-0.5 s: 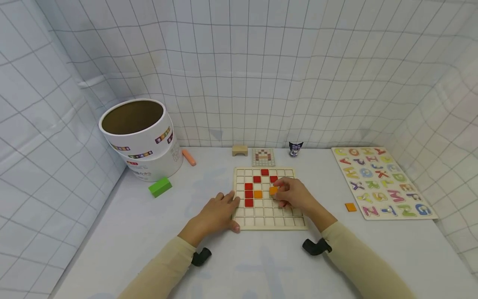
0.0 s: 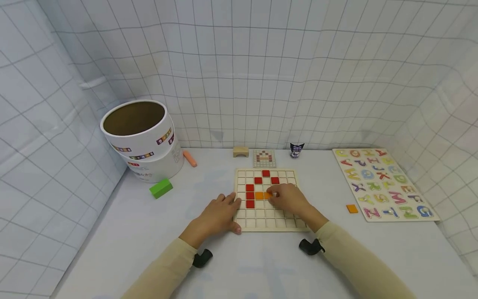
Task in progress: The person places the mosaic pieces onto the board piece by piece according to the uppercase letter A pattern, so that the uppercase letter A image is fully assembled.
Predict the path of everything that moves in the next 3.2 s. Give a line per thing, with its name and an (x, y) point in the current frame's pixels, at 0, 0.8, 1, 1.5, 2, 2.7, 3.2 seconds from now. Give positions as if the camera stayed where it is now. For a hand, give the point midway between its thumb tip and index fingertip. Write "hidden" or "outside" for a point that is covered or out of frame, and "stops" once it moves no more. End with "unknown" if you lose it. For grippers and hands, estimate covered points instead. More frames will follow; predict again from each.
orange square mosaic tile: (352, 208) (352, 208) (352, 207) (354, 209) (355, 210) (332, 190) (283, 189)
right hand: (260, 196) (338, 205) (338, 205) (340, 210) (345, 213) (321, 190) (275, 188)

